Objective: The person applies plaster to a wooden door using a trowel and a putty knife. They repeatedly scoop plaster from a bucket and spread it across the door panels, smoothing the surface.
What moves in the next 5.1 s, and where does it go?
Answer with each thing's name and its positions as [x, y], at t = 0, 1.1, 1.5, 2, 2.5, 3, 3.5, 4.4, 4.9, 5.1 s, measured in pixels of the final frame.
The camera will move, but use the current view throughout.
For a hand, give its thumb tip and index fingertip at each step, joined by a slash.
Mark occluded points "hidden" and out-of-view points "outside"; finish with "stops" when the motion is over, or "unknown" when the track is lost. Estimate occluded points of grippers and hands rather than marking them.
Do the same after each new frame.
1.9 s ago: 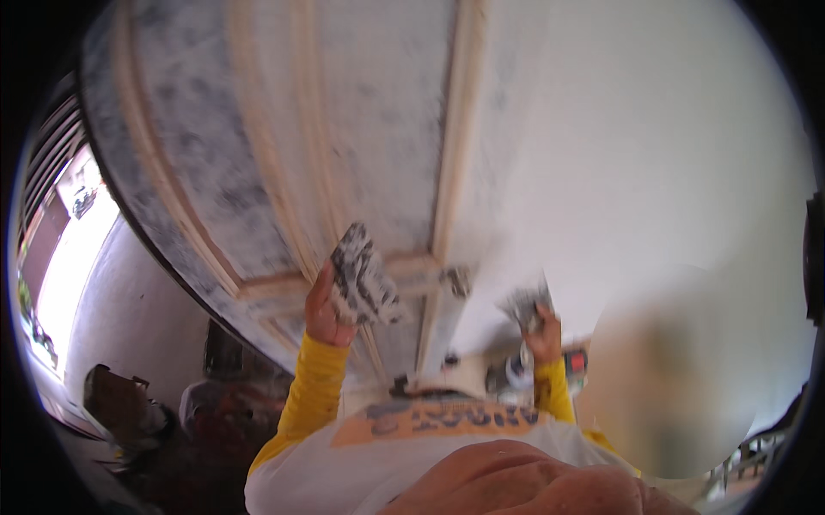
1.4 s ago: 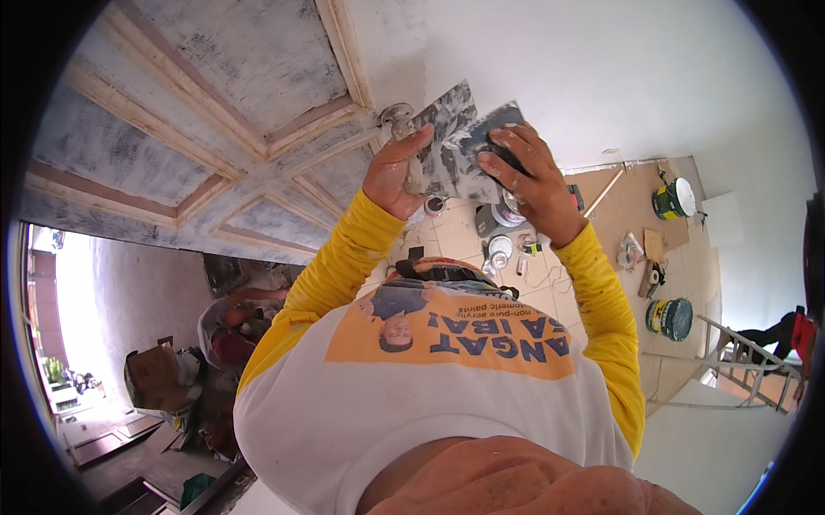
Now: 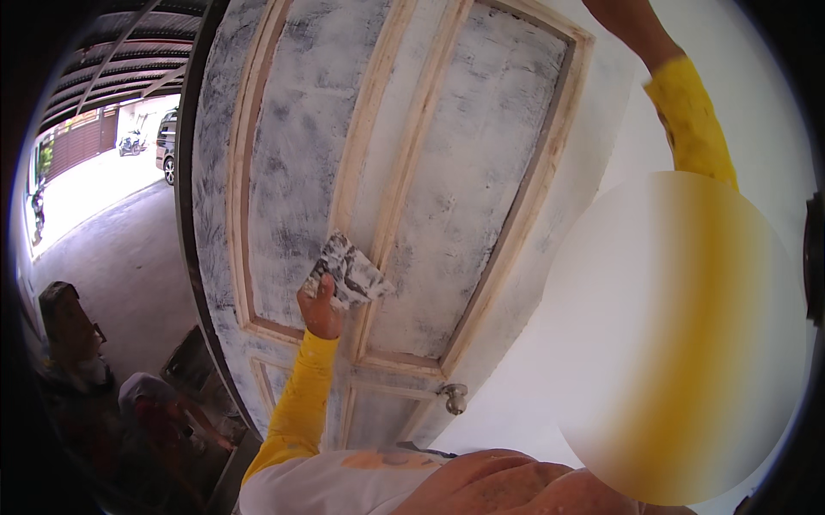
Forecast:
plaster-covered wide metal scraper: [348, 272] [368, 294] [365, 297] [368, 294] [364, 290] stops
left hand: [336, 279]/[332, 271] [345, 306]/[338, 295] [344, 310]/[337, 291] [349, 310]/[339, 293] [342, 301]/[345, 280] [342, 302]/[347, 277] stops

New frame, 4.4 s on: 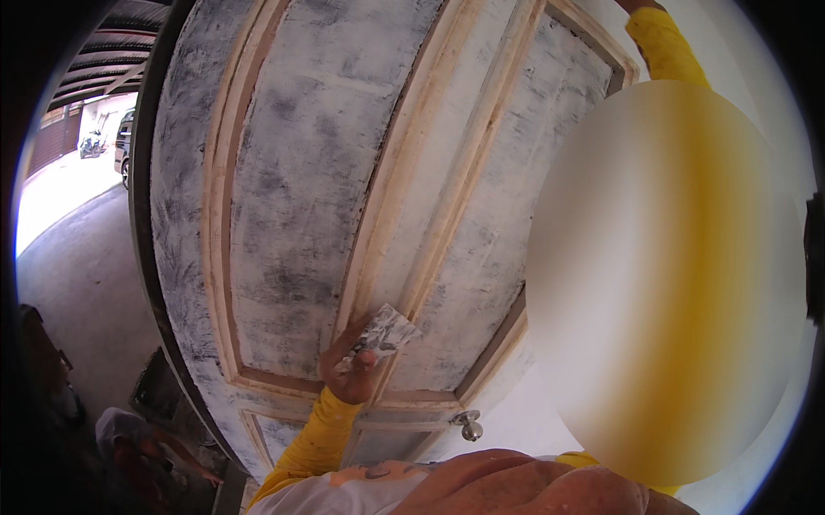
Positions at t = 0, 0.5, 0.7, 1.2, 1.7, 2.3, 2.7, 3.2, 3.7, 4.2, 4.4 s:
plaster-covered wide metal scraper: [385, 333] [386, 335] [384, 336] [361, 325] [488, 470] [465, 514] outside outside [471, 506] stops
dark-handled metal putty knife: hidden hidden hidden [693, 241] outside outside outside outside outside outside outside
left hand: [368, 355]/[364, 318] [370, 358]/[369, 319] [369, 357]/[368, 319] [338, 343]/[325, 324] [479, 449]/[482, 452] [487, 500]/[481, 496] [475, 503]/[471, 500] [480, 504]/[470, 500] [485, 497]/[472, 497] stops
right hand: outside outside outside [693, 272]/[698, 254] outside outside outside outside outside outside outside

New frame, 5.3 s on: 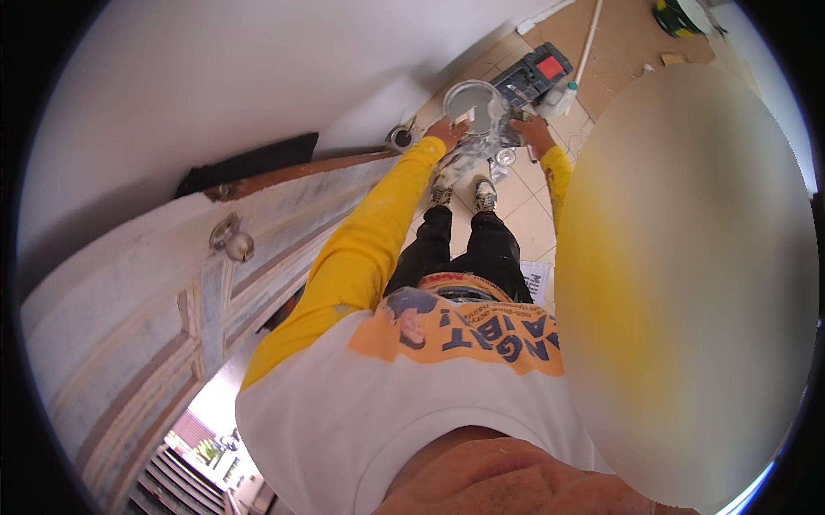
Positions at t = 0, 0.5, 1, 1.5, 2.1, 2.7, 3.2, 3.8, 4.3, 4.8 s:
plaster-covered wide metal scraper: [462, 162] [461, 128] [428, 125] [240, 293] [247, 411] [251, 423] [198, 446] [162, 423] [149, 410] [144, 391]
dark-handled metal putty knife: [511, 129] [488, 116] [500, 91] [377, 140] [261, 303] [240, 385] [208, 412] hidden hidden hidden
left hand: [468, 124]/[452, 121] [444, 112]/[456, 110] [397, 121]/[402, 103] [230, 307]/[223, 280] [241, 431]/[228, 420] [254, 437]/[246, 429] [202, 451]/[198, 442] [176, 419]/[170, 435] [159, 403]/[160, 422] [157, 385]/[157, 403]
right hand: [509, 120]/[509, 119] [514, 123]/[501, 106] [524, 120]/[492, 108] [409, 153]/[393, 144] [263, 305]/[248, 295] [250, 379]/[239, 391] [222, 400]/[213, 419] unknown

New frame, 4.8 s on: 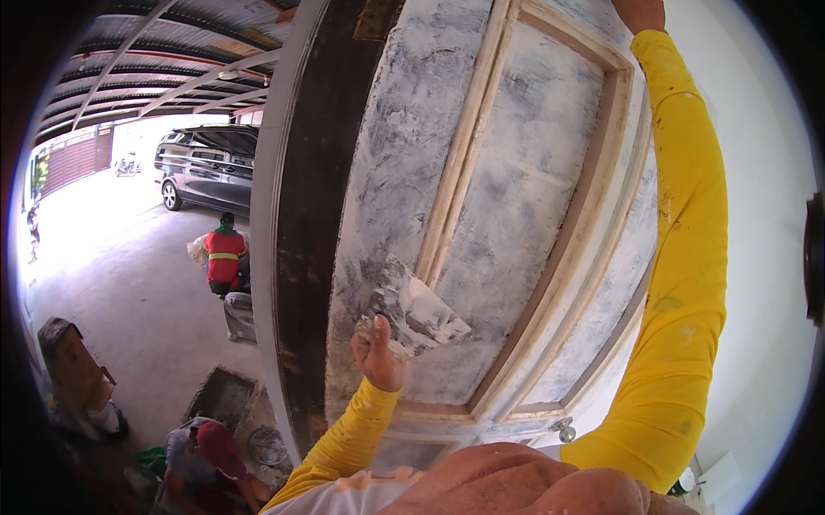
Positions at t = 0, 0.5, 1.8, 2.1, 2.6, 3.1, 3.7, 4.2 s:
plaster-covered wide metal scraper: [414, 312] [404, 312] [390, 318] [392, 314] [401, 313] [392, 316] [392, 310] [409, 312]
left hand: [398, 334]/[369, 315] [386, 332]/[363, 317] [368, 338]/[354, 322] [361, 332]/[356, 320] [366, 335]/[366, 329] [366, 337]/[355, 321] [364, 331]/[364, 319] [377, 332]/[377, 320]
right hand: outside outside [628, 8]/outside [671, 29]/[644, 15] [621, 1]/outside outside [655, 21]/[631, 8] [621, 2]/outside

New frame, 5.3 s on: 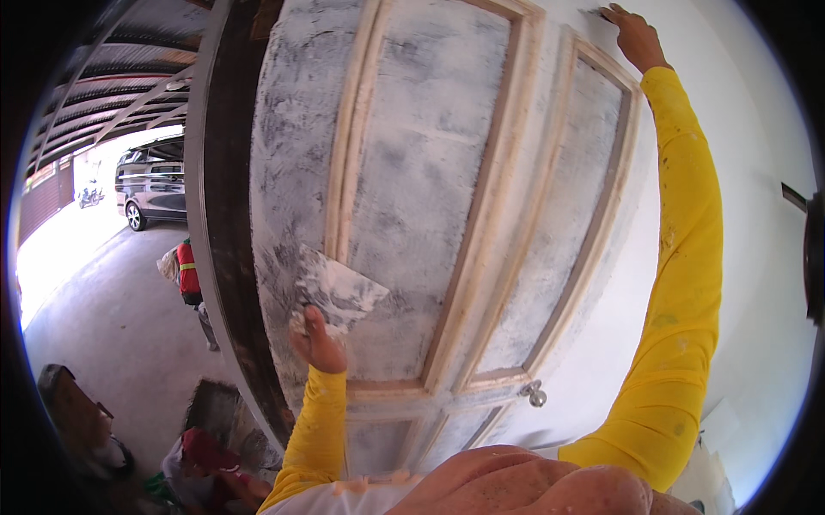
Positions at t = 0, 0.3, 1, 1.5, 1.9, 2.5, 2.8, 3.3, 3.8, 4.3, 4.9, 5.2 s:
plaster-covered wide metal scraper: [336, 291] [376, 327] [539, 386] [544, 365] [437, 350] [360, 305] [364, 312] [360, 312] [348, 314] stops
dark-handled metal putty knife: [598, 13] [670, 154] [574, 361] [555, 403] [614, 273] hidden hidden hidden hidden outside [632, 19] [641, 32]
left hand: [313, 311]/[313, 310] [336, 334]/[340, 313] [524, 381]/[527, 364] [531, 394]/[548, 373] [442, 365]/[432, 334] [347, 323]/[338, 292] [357, 329]/[357, 305] [351, 334]/[341, 304] [336, 335]/[308, 300] [341, 331]/[317, 312] [341, 333]/[318, 317] [335, 337]/[316, 307]
right hand: [627, 30]/[608, 19] [674, 185]/[679, 168] [590, 380]/[574, 365] [573, 383]/[564, 382] [645, 271]/[633, 231] outside outside outside outside [637, 8]/outside outside outside

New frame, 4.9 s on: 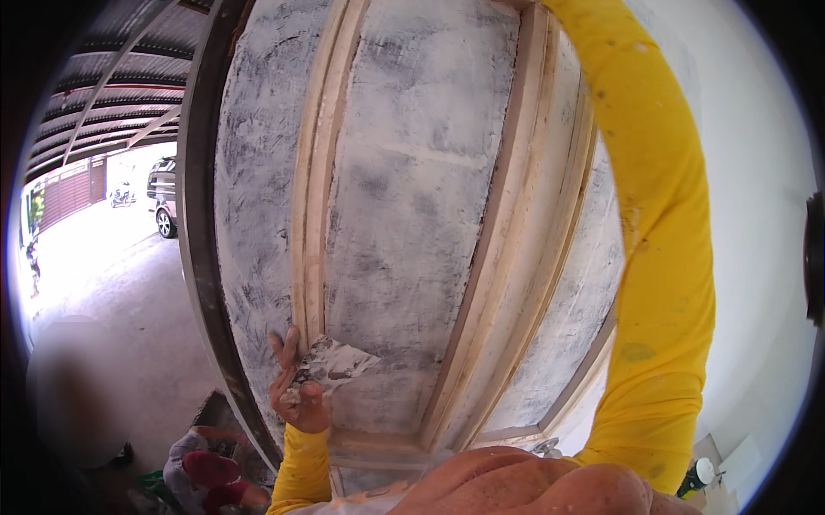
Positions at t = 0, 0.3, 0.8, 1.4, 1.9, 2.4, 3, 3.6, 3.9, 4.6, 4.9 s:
plaster-covered wide metal scraper: [334, 364] [330, 366] [326, 361] [565, 318] [601, 325] [376, 286] [383, 307] [376, 303] [380, 305] [377, 306] [367, 297]
dark-handled metal putty knife: [660, 11] [672, 25] [693, 52] [649, 278] [636, 367] hidden hidden [608, 15] [612, 14] [623, 14] [628, 15]
left hand: [317, 385]/[295, 364] [309, 390]/[296, 351] [306, 387]/[288, 355] [536, 296]/[542, 257] [575, 361]/[608, 342] [349, 308]/[343, 271] [364, 333]/[361, 280] [346, 327]/[347, 292] [357, 324]/[359, 288] [354, 325]/[350, 288] [335, 309]/[330, 281]
right hand: outside outside [705, 76]/[698, 47] [665, 315]/[651, 287] [673, 343]/[631, 303] outside outside [629, 16]/[600, 1] outside outside [654, 37]/[624, 11]

